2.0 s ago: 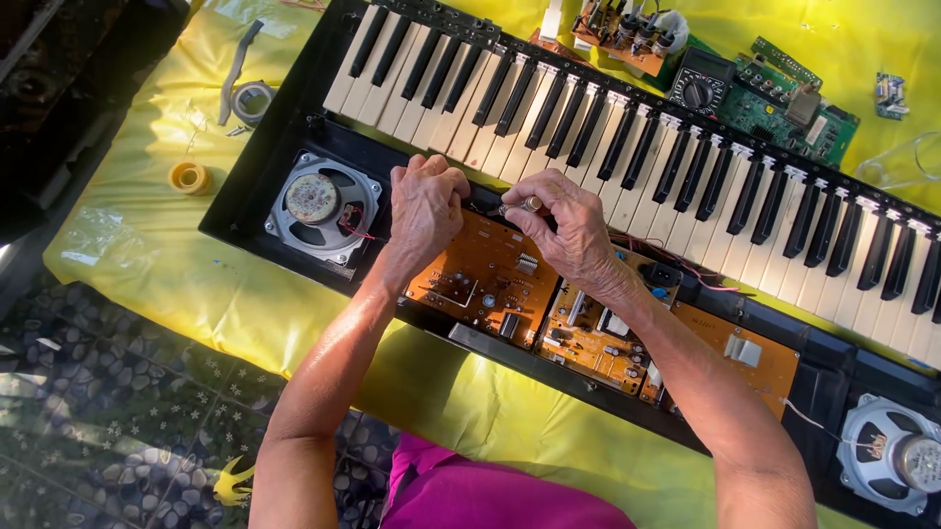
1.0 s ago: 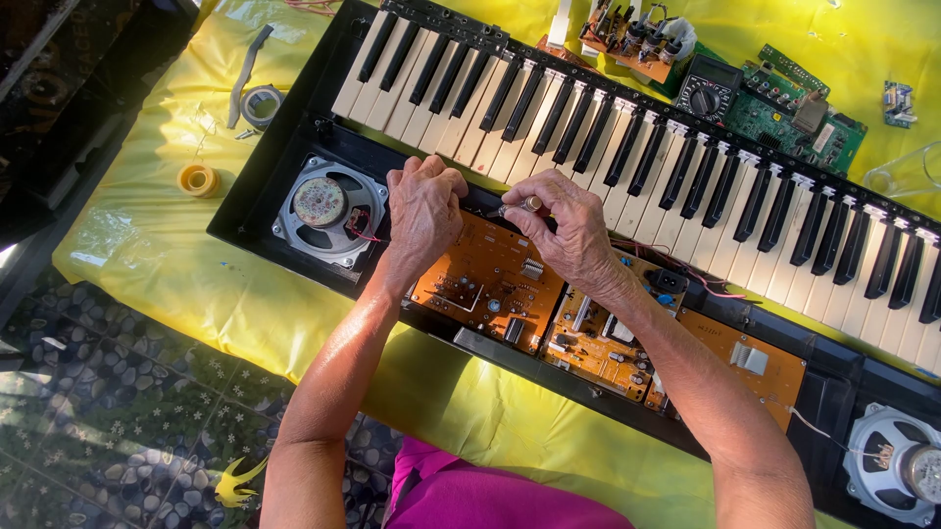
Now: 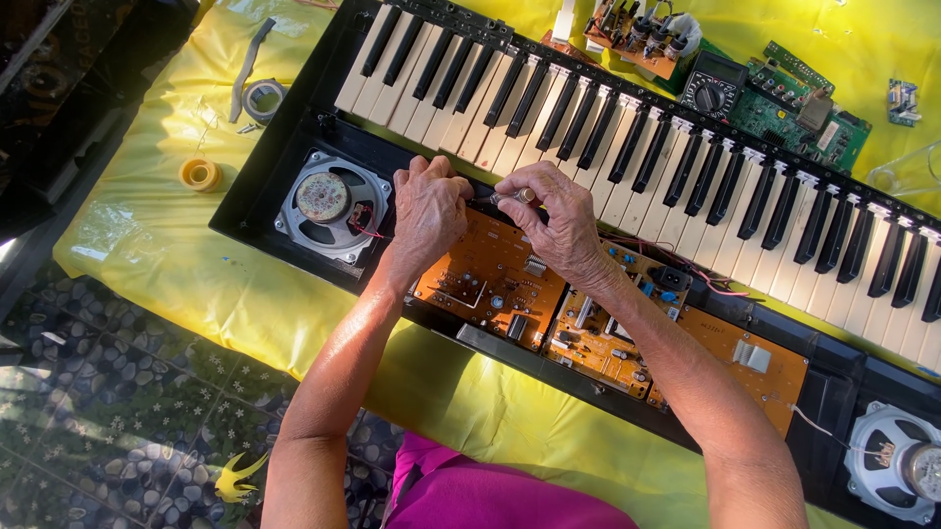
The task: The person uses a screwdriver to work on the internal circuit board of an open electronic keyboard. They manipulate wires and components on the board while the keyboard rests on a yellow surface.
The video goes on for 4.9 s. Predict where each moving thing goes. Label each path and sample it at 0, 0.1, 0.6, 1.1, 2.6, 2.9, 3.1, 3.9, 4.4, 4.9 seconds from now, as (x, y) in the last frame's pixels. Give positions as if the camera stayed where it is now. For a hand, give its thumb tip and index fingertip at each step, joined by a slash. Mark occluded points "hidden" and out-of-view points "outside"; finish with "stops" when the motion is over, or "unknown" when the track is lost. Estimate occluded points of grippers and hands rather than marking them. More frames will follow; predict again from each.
clear-handled screwdriver with metal cap: (515, 197) (515, 196) (527, 198) (521, 191) (524, 188) (521, 187) (517, 187) (520, 188) (474, 184) (346, 274)
left hand: (464, 195)/(465, 205) (465, 195)/(467, 204) (463, 199)/(465, 207) (468, 203)/(471, 209) (468, 203)/(462, 197) (465, 203)/(464, 197) (465, 204)/(466, 197) (486, 211)/(479, 199) (490, 188)/(492, 180) (393, 266)/(405, 263)
right hand: (498, 197)/(498, 187) (498, 195)/(498, 185) (508, 195)/(509, 188) (505, 191)/(505, 183) (506, 191)/(505, 182) (504, 190)/(504, 180) (502, 189)/(502, 180) (503, 190)/(504, 182) (498, 190)/(503, 161) (488, 191)/(492, 196)

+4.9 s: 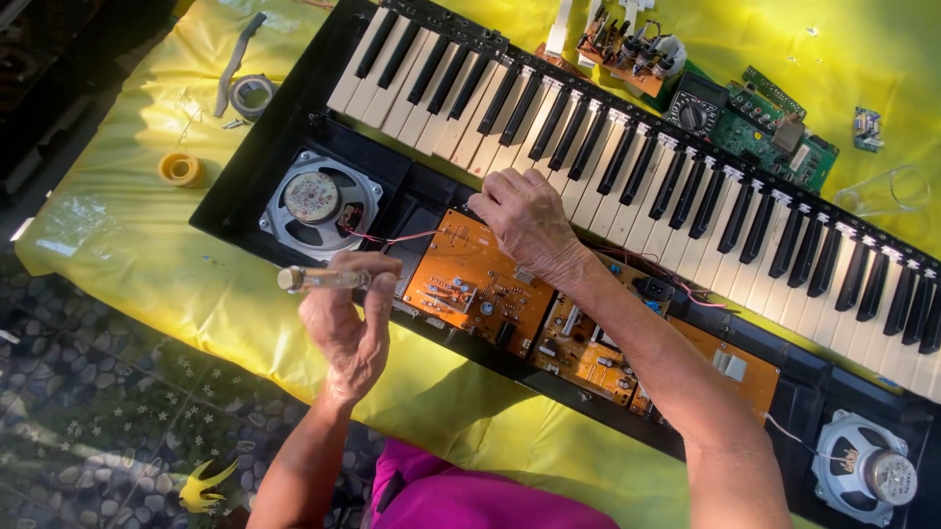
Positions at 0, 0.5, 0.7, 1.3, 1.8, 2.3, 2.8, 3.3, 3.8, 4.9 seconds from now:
clear-handled screwdriver with metal cap: (335, 279) (313, 325) (314, 329) (338, 276) (411, 128) (419, 124) (403, 124) (414, 136) (394, 128) (357, 130)
left hand: (384, 273)/(396, 270) (359, 320)/(366, 316) (357, 321)/(363, 320) (377, 273)/(372, 245) (416, 146)/(429, 131) (420, 139)/(428, 129) (422, 141)/(427, 134) (441, 150)/(452, 149) (436, 157)/(437, 155) (383, 140)/(404, 133)
right hand: (477, 199)/(481, 204) (462, 190)/(465, 208) (461, 189)/(463, 208) (456, 194)/(465, 205) (454, 190)/(462, 207) (455, 183)/(461, 201) (457, 185)/(457, 200) (455, 150)/(458, 143) (445, 152)/(443, 147) (447, 156)/(458, 158)

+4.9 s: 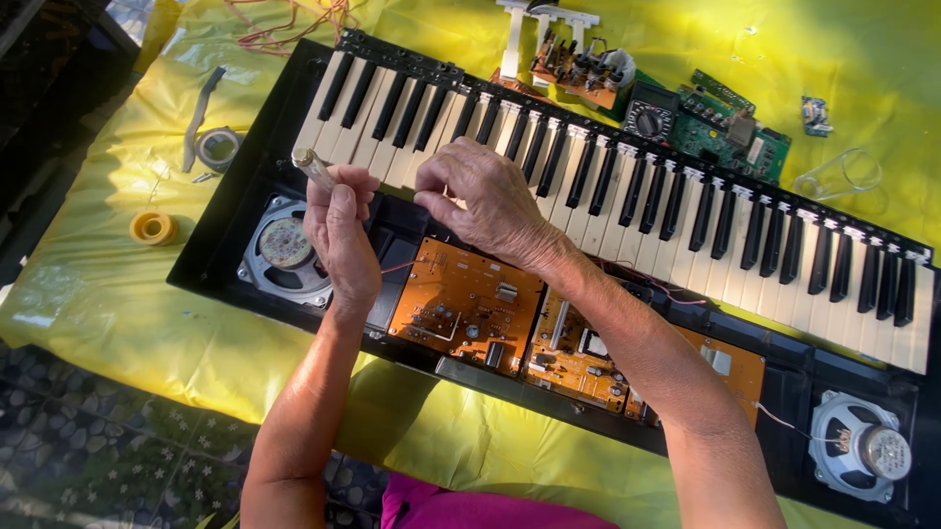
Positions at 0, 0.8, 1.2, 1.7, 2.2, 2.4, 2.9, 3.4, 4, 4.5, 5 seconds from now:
left hand: (348, 187)/(369, 177) (329, 200)/(351, 182) (330, 198)/(356, 183) (337, 197)/(361, 181) (340, 196)/(364, 183) stops
right hand: (413, 194)/(424, 195) (418, 241)/(428, 236) (423, 237)/(430, 235) (417, 233)/(424, 239) (417, 238)/(426, 242) (417, 232)/(424, 234) (410, 236)/(424, 229) (417, 234)/(424, 234) (421, 230)/(424, 229) (420, 237)/(422, 235) (414, 231)/(420, 237)

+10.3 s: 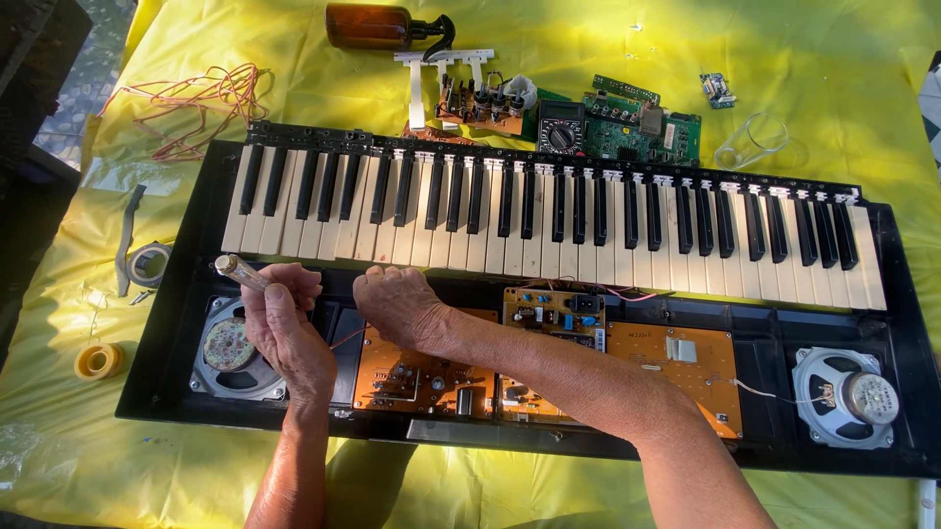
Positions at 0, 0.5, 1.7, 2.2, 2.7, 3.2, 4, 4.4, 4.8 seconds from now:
right hand: (383, 311)/(373, 291) (369, 298)/(369, 297) (367, 295)/(371, 293) (363, 294)/(371, 296) (357, 294)/(370, 302) (360, 296)/(369, 302) (375, 281)/(372, 298) (367, 289)/(368, 302) (374, 292)/(375, 293)

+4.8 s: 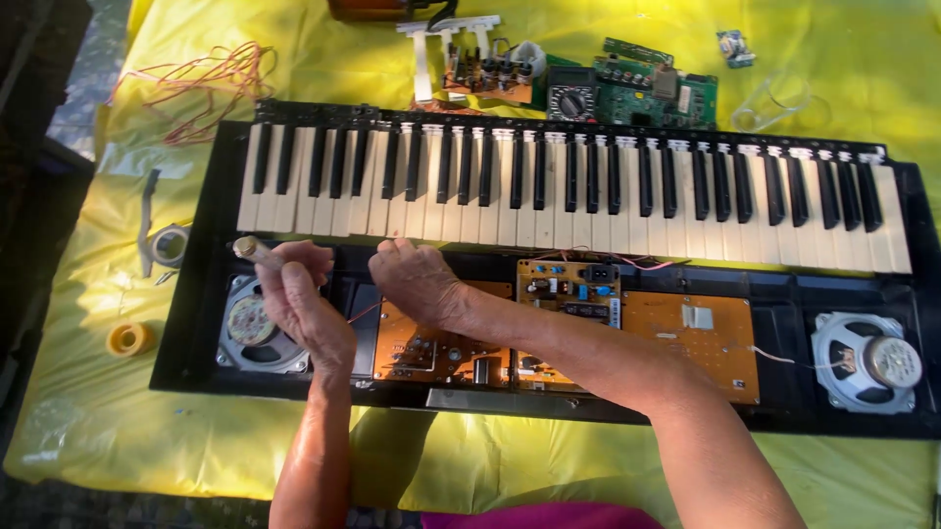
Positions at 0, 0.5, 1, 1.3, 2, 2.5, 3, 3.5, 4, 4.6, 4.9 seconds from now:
right hand: (386, 269)/(387, 270) (386, 273)/(392, 274) (385, 284)/(392, 273) (380, 283)/(389, 275) (385, 277)/(389, 271) (381, 277)/(386, 278) (387, 278)/(386, 274) (386, 276)/(386, 280) (386, 284)/(382, 282) (403, 282)/(399, 272) (404, 279)/(397, 271)

